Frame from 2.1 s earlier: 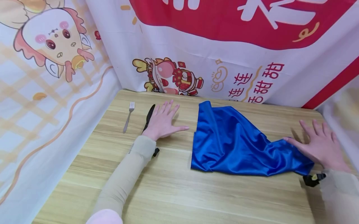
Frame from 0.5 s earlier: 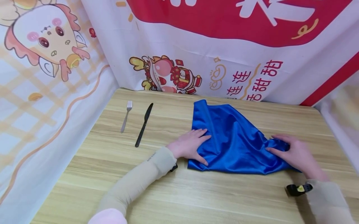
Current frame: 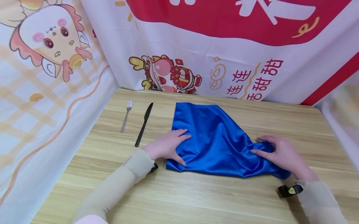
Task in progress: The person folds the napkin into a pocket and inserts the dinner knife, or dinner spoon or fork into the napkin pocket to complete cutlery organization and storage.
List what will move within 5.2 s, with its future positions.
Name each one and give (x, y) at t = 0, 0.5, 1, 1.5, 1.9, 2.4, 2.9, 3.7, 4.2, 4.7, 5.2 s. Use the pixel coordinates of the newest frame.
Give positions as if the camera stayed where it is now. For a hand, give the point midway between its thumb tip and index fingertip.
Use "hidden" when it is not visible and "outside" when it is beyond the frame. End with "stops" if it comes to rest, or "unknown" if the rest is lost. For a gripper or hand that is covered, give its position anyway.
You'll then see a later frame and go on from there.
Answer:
blue satin napkin: (218, 144) (213, 146) (209, 146) (209, 146) (213, 140) (220, 131) (220, 137) (221, 136) (223, 138) (225, 140) (222, 143)
left hand: (187, 149) (180, 123) (178, 111) (178, 114) (175, 107) (173, 94) (172, 111) (167, 116) (166, 135) (166, 157) (161, 127)
right hand: (252, 145) (262, 140) (237, 127) (235, 132) (243, 122) (259, 105) unknown

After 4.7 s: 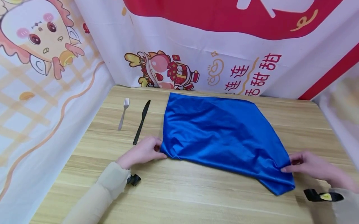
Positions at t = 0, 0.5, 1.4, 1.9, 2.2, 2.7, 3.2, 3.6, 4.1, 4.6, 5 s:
blue satin napkin: (223, 136) (220, 138) (218, 155) (219, 156) (220, 157) (220, 158) (222, 156) (221, 156) (218, 155) (217, 154) (215, 154)
left hand: (164, 154) (159, 124) (174, 125) unknown
right hand: (279, 166) (289, 137) (272, 129) (261, 125) (265, 120) (265, 126) (275, 114) (268, 120) (267, 114) (263, 103) (262, 104)

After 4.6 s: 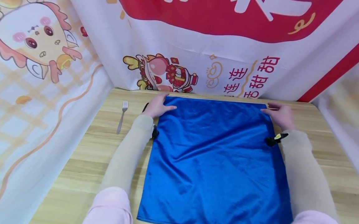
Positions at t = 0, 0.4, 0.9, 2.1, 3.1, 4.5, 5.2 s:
right hand: (262, 105) (261, 107) (259, 107) (252, 146) (264, 113) (255, 106) (263, 97)

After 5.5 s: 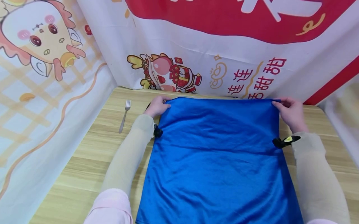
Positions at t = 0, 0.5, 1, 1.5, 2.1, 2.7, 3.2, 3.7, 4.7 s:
blue satin napkin: (219, 157) (218, 155) (218, 150) (218, 135) (216, 145) (214, 150) (214, 152) stops
left hand: (168, 102) (166, 91) (163, 88) (161, 77) (157, 107) (148, 135) (144, 149) (145, 158) (157, 115)
right hand: (270, 100) (270, 100) (277, 98) (292, 83) (285, 123) (284, 155) (285, 169) unknown

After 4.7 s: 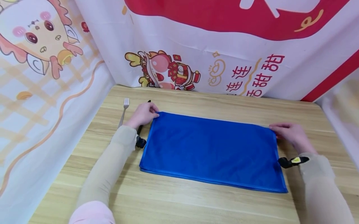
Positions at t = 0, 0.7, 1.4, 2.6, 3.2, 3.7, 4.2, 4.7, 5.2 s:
blue satin napkin: (213, 151) (214, 137) (214, 137) (217, 138) (217, 139) (223, 141) (227, 148) (233, 152) (235, 151)
left hand: (156, 113) (155, 107) (151, 135) (183, 120) (231, 107) (250, 113) (252, 116) (264, 121) (265, 116)
right hand: (268, 124) (270, 116) (272, 144) (278, 156) (278, 155) (277, 157) (276, 158) (276, 158) (276, 154)

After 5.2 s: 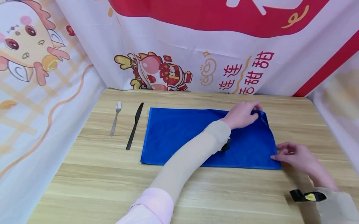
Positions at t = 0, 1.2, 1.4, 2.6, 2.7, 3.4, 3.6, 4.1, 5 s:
blue satin napkin: (230, 149) (228, 146) (229, 145) (215, 142) (212, 142) (194, 136) (190, 129) (188, 127) (188, 136)
left hand: (258, 113) (251, 109) (255, 108) (219, 90) (215, 90) (185, 90) (178, 91) (165, 99) (163, 109)
right hand: (270, 151) (277, 158) (284, 157) (256, 147) (247, 148) (200, 151) (185, 150) (165, 150) (161, 158)

